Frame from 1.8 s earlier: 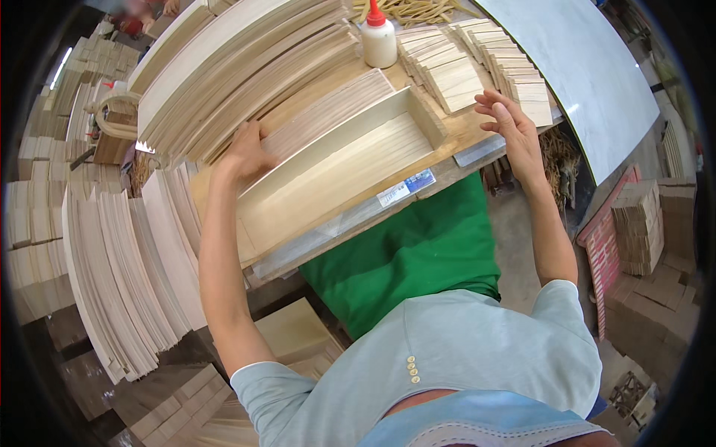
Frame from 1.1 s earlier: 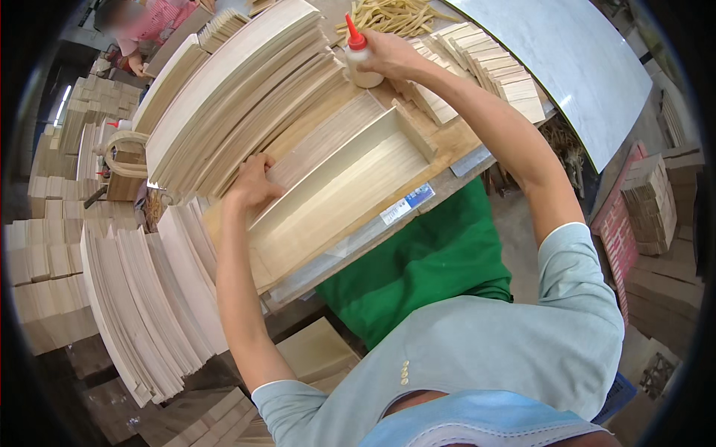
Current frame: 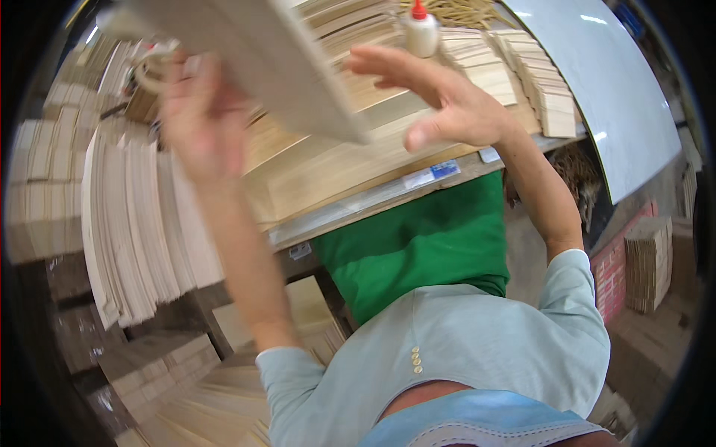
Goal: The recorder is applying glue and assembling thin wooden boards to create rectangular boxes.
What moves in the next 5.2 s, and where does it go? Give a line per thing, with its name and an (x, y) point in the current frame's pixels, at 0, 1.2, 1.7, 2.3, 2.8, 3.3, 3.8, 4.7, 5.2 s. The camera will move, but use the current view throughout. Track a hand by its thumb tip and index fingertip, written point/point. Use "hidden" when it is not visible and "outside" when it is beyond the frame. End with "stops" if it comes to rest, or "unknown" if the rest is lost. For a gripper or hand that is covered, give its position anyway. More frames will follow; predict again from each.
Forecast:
long rectangular wooden box: (347, 165) (347, 165) (347, 165) (347, 165) (347, 165) (352, 169) (360, 162) (359, 151) (356, 131)
long thin pale wooden board: (263, 56) (352, 137) (363, 140) (360, 146) (359, 149) (362, 148) (366, 148) (346, 123) (335, 108)
left hand: (206, 69)/(193, 40) (311, 204)/(297, 138) (323, 199)/(313, 133) (320, 202)/(304, 135) (263, 241)/(240, 173) (264, 231)/(244, 168) (237, 198)/(251, 192) (230, 214)/(226, 184) (263, 214)/(234, 169)
right hand: (405, 124)/(373, 49) (473, 139)/(452, 55) (479, 144)/(443, 72) (478, 145)/(450, 79) (483, 147)/(451, 76) (482, 146)/(454, 76) (478, 99)/(475, 105) (482, 108)/(462, 83) (471, 130)/(443, 70)

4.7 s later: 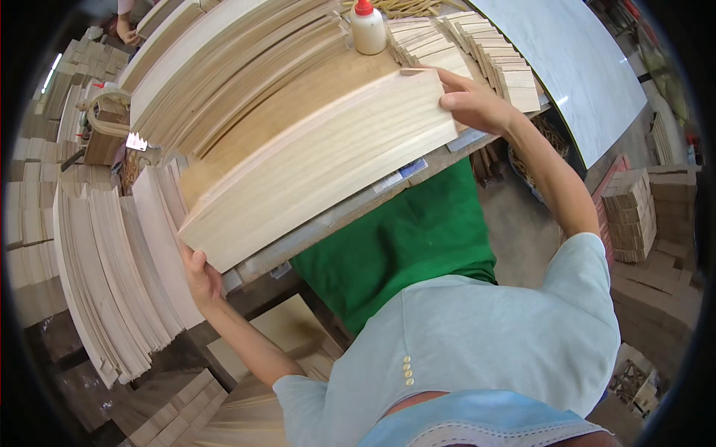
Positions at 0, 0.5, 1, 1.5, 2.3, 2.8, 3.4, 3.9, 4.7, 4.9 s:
long rectangular wooden box: (319, 162) (312, 143) (296, 149) stops
long thin pale wooden board: (301, 133) (289, 120) hidden hidden hidden hidden hidden hidden hidden hidden
tan rubber band: hidden hidden hidden hidden hidden (417, 76) (359, 181) (316, 184) (285, 115) hidden
left hand: (201, 250)/(192, 219) (235, 244)/(197, 201) (268, 144)/(257, 117) (392, 54)/(377, 60) (276, 217)/(272, 202) (398, 127)/(387, 103) (335, 196)/(329, 194) (220, 252)/(202, 233) (198, 193)/(203, 181) (193, 188)/(199, 186)
right hand: (440, 96)/(415, 73) (431, 119)/(394, 63) (495, 327)/(439, 312) (520, 255)/(505, 248) outside (420, 64)/(412, 57) (379, 173)/(379, 171) (442, 100)/(430, 90) (407, 48)/(398, 51) (404, 50)/(397, 56)

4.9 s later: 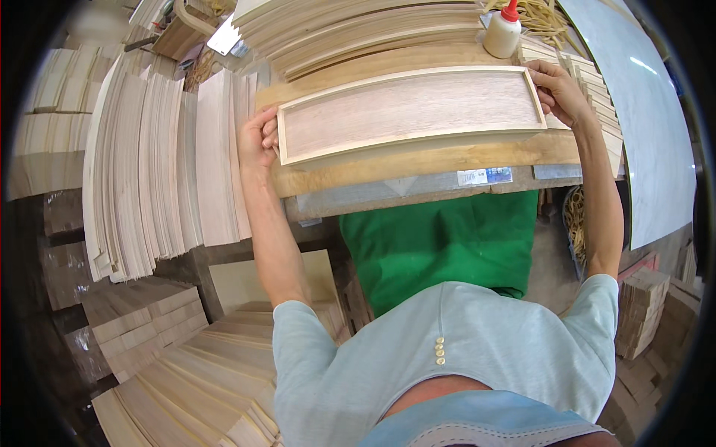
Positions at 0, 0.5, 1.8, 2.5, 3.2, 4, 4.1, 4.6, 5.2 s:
long rectangular wooden box: (408, 110) (414, 110) (416, 113) (415, 117) (418, 125) (411, 126) stops
long thin pale wooden board: hidden hidden hidden (405, 88) (424, 135) (421, 154) stops
left hand: (272, 107)/(279, 107) (267, 108)/(278, 108) (317, 167)/(309, 91) (277, 148)/(274, 135) (267, 188)/(250, 125) (283, 179)/(247, 138) (268, 179)/(239, 153) (252, 212)/(240, 191) (484, 132)/(476, 72)
right hand: (530, 69)/(521, 70) (530, 69)/(520, 73) (521, 135)/(504, 64) (538, 117)/(527, 106) (557, 143)/(535, 79) (562, 50)/(559, 35) (548, 36)/(547, 31) outside/(556, 3) (521, 103)/(500, 88)

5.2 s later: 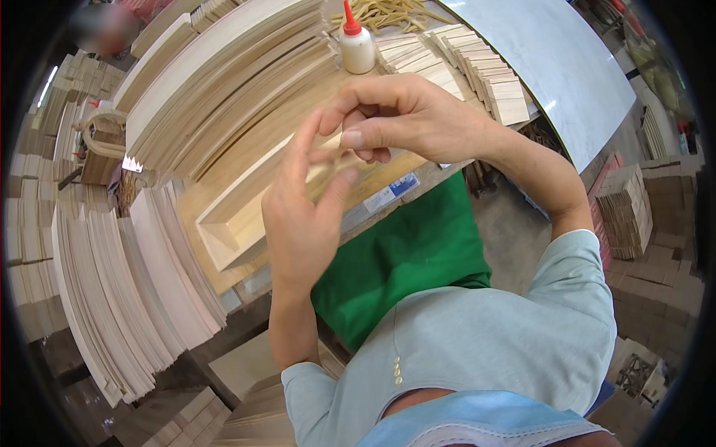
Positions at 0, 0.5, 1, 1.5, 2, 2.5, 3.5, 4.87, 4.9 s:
long rectangular wooden box: (268, 196) (268, 196) (268, 196) (268, 196) (301, 171) (283, 180) (264, 201) (349, 156) (350, 154)
long thin pale wooden board: (326, 200) (326, 200) (326, 200) (326, 200) (327, 198) (324, 198) (323, 211) (303, 215) (303, 213)
tan rubber band: (341, 140) (309, 174) (288, 163) hidden hidden hidden hidden hidden hidden
left hand: (341, 169)/(311, 119) (214, 260)/(198, 240) (208, 233)/(202, 215) (192, 216)/(203, 215) (195, 226)/(205, 226) (197, 217)/(202, 216) (227, 234)/(209, 220) (418, 144)/(394, 138) (416, 147)/(391, 139)
right hand: (350, 129)/(331, 125) (416, 96)/(406, 77) (400, 85)/(392, 72) (388, 65)/(386, 79) (391, 73)/(387, 77) (388, 77)/(386, 81) (211, 215)/(223, 201) (388, 77)/(381, 84) (393, 75)/(383, 81)

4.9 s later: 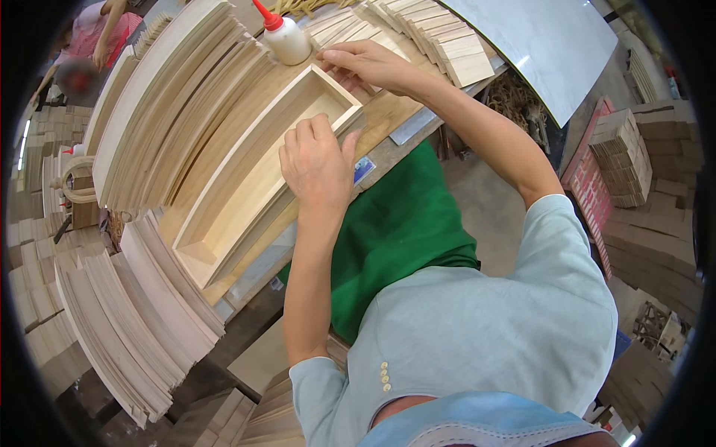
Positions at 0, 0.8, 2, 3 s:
long rectangular wooden box: (260, 179) (260, 175) (259, 185) (238, 243)
long thin pale wooden board: (263, 223) (282, 197) (284, 202) (265, 255)
left hand: (360, 132)/(329, 131) (181, 265)/(178, 253) (237, 260)/(191, 206) (226, 334)/(218, 321)
right hand: (321, 59)/(316, 68) (322, 59)/(326, 64) (342, 135)/(264, 103) (292, 114)/(281, 116)

